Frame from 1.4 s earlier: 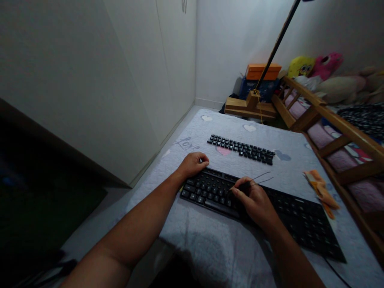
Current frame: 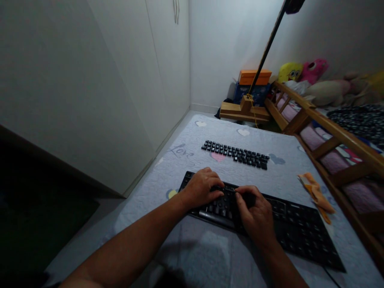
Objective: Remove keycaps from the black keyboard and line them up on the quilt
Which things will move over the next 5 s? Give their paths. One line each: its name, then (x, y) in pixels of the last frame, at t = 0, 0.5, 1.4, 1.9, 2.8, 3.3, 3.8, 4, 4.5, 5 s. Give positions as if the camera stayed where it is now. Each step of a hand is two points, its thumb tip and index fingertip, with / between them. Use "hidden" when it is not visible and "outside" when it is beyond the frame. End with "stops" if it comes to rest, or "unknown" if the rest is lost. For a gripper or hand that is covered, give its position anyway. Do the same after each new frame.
black keycap: (224, 190) (223, 167) (231, 158) (233, 158) stops
left hand: (223, 194)/(223, 189) (222, 169)/(223, 166) (229, 159)/(231, 157) stops

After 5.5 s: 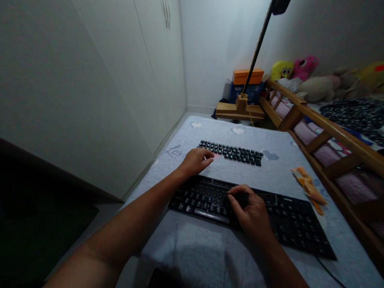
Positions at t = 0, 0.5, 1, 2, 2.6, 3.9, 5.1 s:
wire keycap puller with black handle: (242, 198) (231, 202) (229, 202) (229, 207) (224, 209) (224, 203) (223, 200)
left hand: (211, 160)/(213, 158) (197, 167)/(199, 165) stops
right hand: (230, 195)/(230, 196) (221, 201)/(221, 201) (220, 204)/(218, 202) (219, 206)/(215, 205) (214, 207)/(212, 208) (213, 201)/(213, 206) (214, 201)/(214, 202)

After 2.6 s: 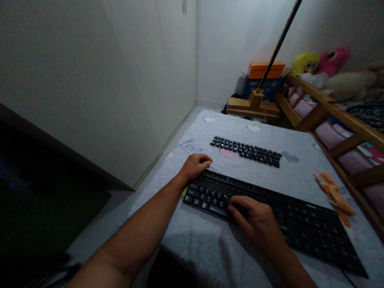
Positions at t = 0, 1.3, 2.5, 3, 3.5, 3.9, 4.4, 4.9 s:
wire keycap puller with black handle: (243, 210) (243, 203) (242, 200) (243, 203) (244, 198) (239, 203) (239, 199) (238, 199)
right hand: (233, 207)/(229, 207) (231, 200)/(230, 205) (231, 200)/(231, 201) (232, 202)/(230, 200) (233, 197)/(233, 197) (231, 203)/(229, 201) (231, 199)/(229, 199) (230, 199)/(229, 200)

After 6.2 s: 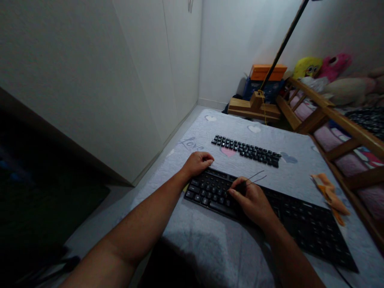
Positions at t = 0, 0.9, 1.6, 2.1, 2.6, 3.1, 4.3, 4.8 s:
wire keycap puller with black handle: (241, 187) (247, 189) (248, 191) (256, 189) (262, 189) stops
black keycap: (227, 193) (229, 182) (232, 184) (228, 171) (230, 161) (236, 154) stops
left hand: (212, 162)/(214, 162) (226, 187)/(228, 178) (228, 186)/(229, 184) (225, 175)/(226, 171) (227, 162)/(228, 160) (233, 154)/(235, 152) stops
right hand: (231, 190)/(232, 190) (237, 188)/(236, 187) (238, 187)/(237, 187) (243, 187)/(242, 186) (247, 185)/(247, 185) stops

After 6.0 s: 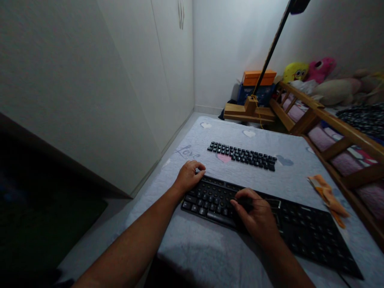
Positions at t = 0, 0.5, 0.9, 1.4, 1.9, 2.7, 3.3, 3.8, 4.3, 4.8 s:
wire keycap puller with black handle: (246, 203) (237, 206) (236, 206) (237, 204) (234, 193) (232, 192) (230, 194) (226, 198) (224, 203) (227, 200)
right hand: (234, 200)/(235, 200) (229, 206)/(228, 206) (227, 206)/(225, 206) (228, 205)/(225, 205) (224, 198)/(224, 197) (223, 197)/(221, 196) (223, 199)/(221, 198) (219, 201)/(218, 202) (219, 206)/(217, 205) (221, 204)/(218, 201)

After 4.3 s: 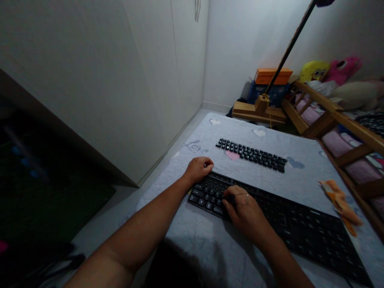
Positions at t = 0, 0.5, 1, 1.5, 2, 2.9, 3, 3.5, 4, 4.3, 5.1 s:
wire keycap puller with black handle: (232, 198) (235, 196) (237, 192) (238, 188) (241, 187) (244, 188) (245, 188) (248, 189) (267, 186) (271, 192) (275, 196)
black keycap: hidden (223, 198) (223, 198) (224, 196) (227, 193) (229, 185) (230, 185) (230, 184) (232, 167) (236, 158) (237, 156)
left hand: (212, 166)/(214, 167) (212, 166)/(214, 167) (212, 166)/(214, 167) (212, 166)/(214, 167) (212, 167)/(214, 167) (227, 188)/(230, 183) (227, 188)/(230, 184) (226, 187)/(228, 183) (229, 170)/(231, 166) (235, 158)/(235, 157) (235, 156)/(236, 153)
right hand: (226, 200)/(224, 200) (228, 199)/(225, 196) (228, 195)/(227, 194) (228, 193)/(227, 192) (230, 191)/(230, 190) (235, 187)/(232, 186) (235, 187)/(233, 186) (239, 187)/(236, 186) (254, 184)/(251, 184) (259, 190)/(256, 189) (264, 191)/(262, 190)

